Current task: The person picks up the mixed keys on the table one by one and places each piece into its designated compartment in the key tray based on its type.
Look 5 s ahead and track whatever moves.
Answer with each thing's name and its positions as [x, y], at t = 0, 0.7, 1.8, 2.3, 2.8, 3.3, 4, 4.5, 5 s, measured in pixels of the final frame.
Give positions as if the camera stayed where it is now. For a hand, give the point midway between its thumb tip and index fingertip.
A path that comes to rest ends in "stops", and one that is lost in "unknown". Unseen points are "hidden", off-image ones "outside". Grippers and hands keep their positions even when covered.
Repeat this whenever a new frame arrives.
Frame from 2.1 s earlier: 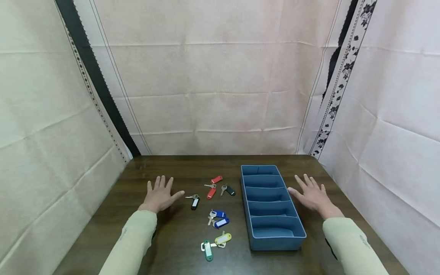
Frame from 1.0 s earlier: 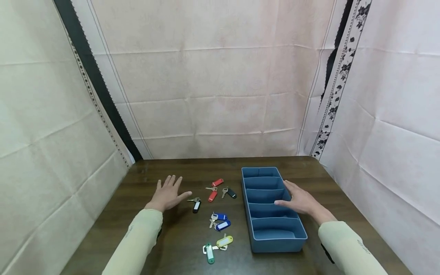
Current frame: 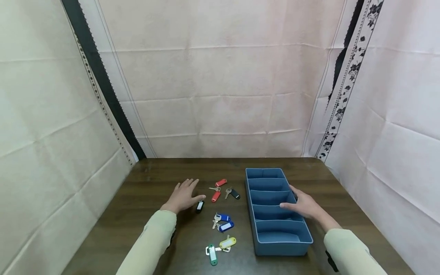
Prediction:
key with red tag: [216, 196] [216, 196] [218, 195] [219, 197] [220, 191] [223, 183] [251, 169] hidden hidden
left hand: [199, 188] [211, 191] [212, 200] [212, 201] [215, 193] [220, 180] [243, 169] [253, 168] [239, 164]

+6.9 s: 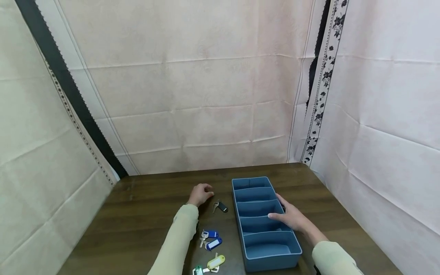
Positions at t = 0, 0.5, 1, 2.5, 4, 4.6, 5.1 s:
key with red tag: [208, 196] hidden hidden [243, 180] hidden hidden hidden
left hand: [211, 191] [212, 195] [210, 191] [242, 170] [201, 178] [187, 191] [183, 205]

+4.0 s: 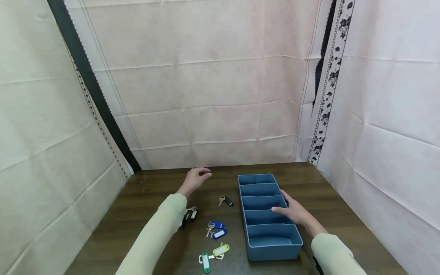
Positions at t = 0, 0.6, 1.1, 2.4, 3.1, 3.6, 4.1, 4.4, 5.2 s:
key with black tag: [194, 214] [194, 214] [194, 214] [192, 213] [194, 207] [202, 194] [209, 185] [215, 182] [241, 179]
left hand: [209, 173] [196, 185] [192, 198] [196, 208] [196, 201] [200, 185] [207, 177] [213, 174] [240, 170]

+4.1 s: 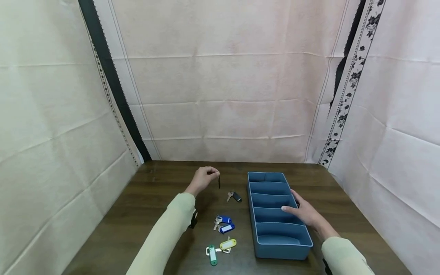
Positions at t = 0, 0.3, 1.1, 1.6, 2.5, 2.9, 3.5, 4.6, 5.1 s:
key with black tag: [219, 182] [226, 179] [253, 177] [266, 182] hidden hidden hidden hidden hidden
left hand: [218, 174] [223, 171] [252, 169] [265, 173] [250, 169] [242, 169] [234, 176] [232, 188] [232, 191]

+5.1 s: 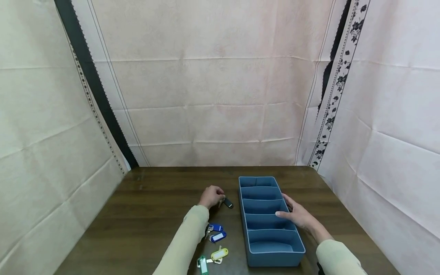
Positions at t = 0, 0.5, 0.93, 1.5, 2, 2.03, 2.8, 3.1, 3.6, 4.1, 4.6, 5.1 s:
key with black tag: [228, 202] [227, 202] [227, 203] [224, 196] [225, 188] [226, 188] [238, 182] [246, 182] [256, 186] hidden hidden hidden
left hand: [223, 196] [223, 198] [223, 198] [221, 190] [222, 181] [223, 181] [235, 174] [244, 175] [254, 178] [252, 179] [237, 176] [224, 180]

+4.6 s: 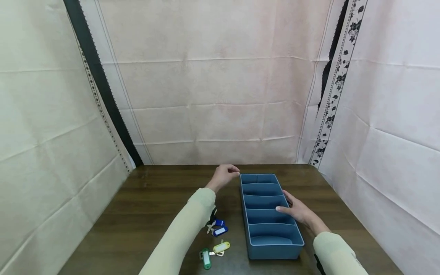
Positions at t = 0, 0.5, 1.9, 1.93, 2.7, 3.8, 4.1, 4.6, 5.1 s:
key with blue tag: [219, 223] [219, 223] [219, 223] [219, 223] [217, 222] [215, 207] [223, 201] [238, 191] [250, 191]
left hand: [238, 173] [226, 177] [208, 214] [208, 215] [209, 219] [215, 201] [222, 194] [238, 183] [251, 183]

